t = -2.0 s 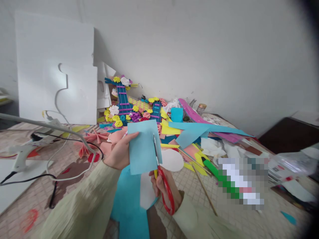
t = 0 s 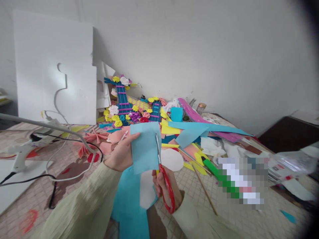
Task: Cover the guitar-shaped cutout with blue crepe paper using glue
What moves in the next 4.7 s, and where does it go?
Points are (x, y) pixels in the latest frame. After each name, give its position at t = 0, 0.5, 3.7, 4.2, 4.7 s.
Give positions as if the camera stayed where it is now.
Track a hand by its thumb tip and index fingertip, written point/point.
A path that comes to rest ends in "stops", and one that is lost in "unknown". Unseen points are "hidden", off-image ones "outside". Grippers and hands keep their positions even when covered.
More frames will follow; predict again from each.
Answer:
light blue crepe paper piece: (146, 148) (146, 148) (148, 154) (148, 156) (148, 157)
left hand: (141, 135)/(150, 134) (142, 135)/(149, 132) (147, 141)/(153, 140) (148, 142)/(153, 142) (149, 143)/(153, 141)

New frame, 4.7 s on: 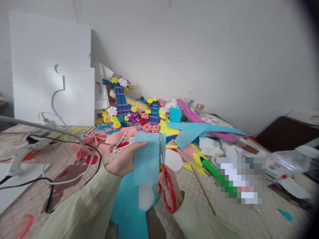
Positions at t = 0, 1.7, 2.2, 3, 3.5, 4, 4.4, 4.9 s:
light blue crepe paper piece: (147, 159) (151, 157) (146, 165) (138, 179) (145, 181) (144, 187) (146, 188) (145, 190)
red and yellow scissors: (163, 167) (164, 166) (188, 152) (181, 167) (188, 167) stops
narrow blue paper strip: hidden (159, 143) hidden hidden (134, 126) stops
right hand: (158, 173)/(155, 180) (159, 159)/(157, 153) (175, 151)/(174, 144) (175, 159)/(174, 155) (157, 169)/(158, 164) (154, 173)/(152, 164) (155, 172)/(154, 162) (153, 192)/(152, 171)

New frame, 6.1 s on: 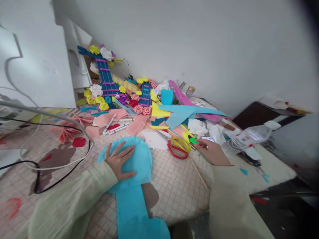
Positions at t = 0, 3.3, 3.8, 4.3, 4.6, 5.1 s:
light blue crepe paper piece: (140, 163) (132, 213) (132, 213) (143, 171) stops
white hot glue gun: hidden (142, 225) (173, 237) (184, 201) (189, 183) (170, 138)
left hand: (135, 173)/(137, 150) outside (130, 183)/(138, 167) (143, 156)/(144, 152) stops

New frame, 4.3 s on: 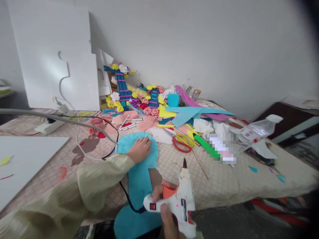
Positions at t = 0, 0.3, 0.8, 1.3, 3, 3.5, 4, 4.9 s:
light blue crepe paper piece: (150, 157) (151, 158) (151, 159) (151, 161) (140, 155) stops
white hot glue gun: (184, 183) (188, 167) (171, 130) (169, 135) (153, 172) (93, 215) outside (145, 98)
left hand: (150, 147)/(151, 145) (150, 148)/(152, 146) (150, 148)/(152, 146) (151, 149)/(152, 147) (95, 168)/(106, 154) outside/(87, 214) (15, 222)/(28, 208) (136, 115)/(136, 110)

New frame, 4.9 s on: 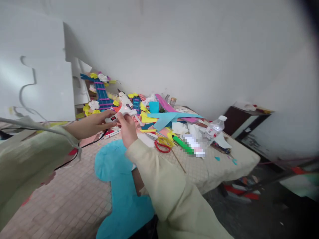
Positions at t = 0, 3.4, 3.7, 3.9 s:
white hot glue gun: (125, 107) (163, 120) stops
right hand: (119, 111)/(115, 115) (156, 127)/(160, 124) (157, 125)/(159, 122) (158, 124)/(159, 121)

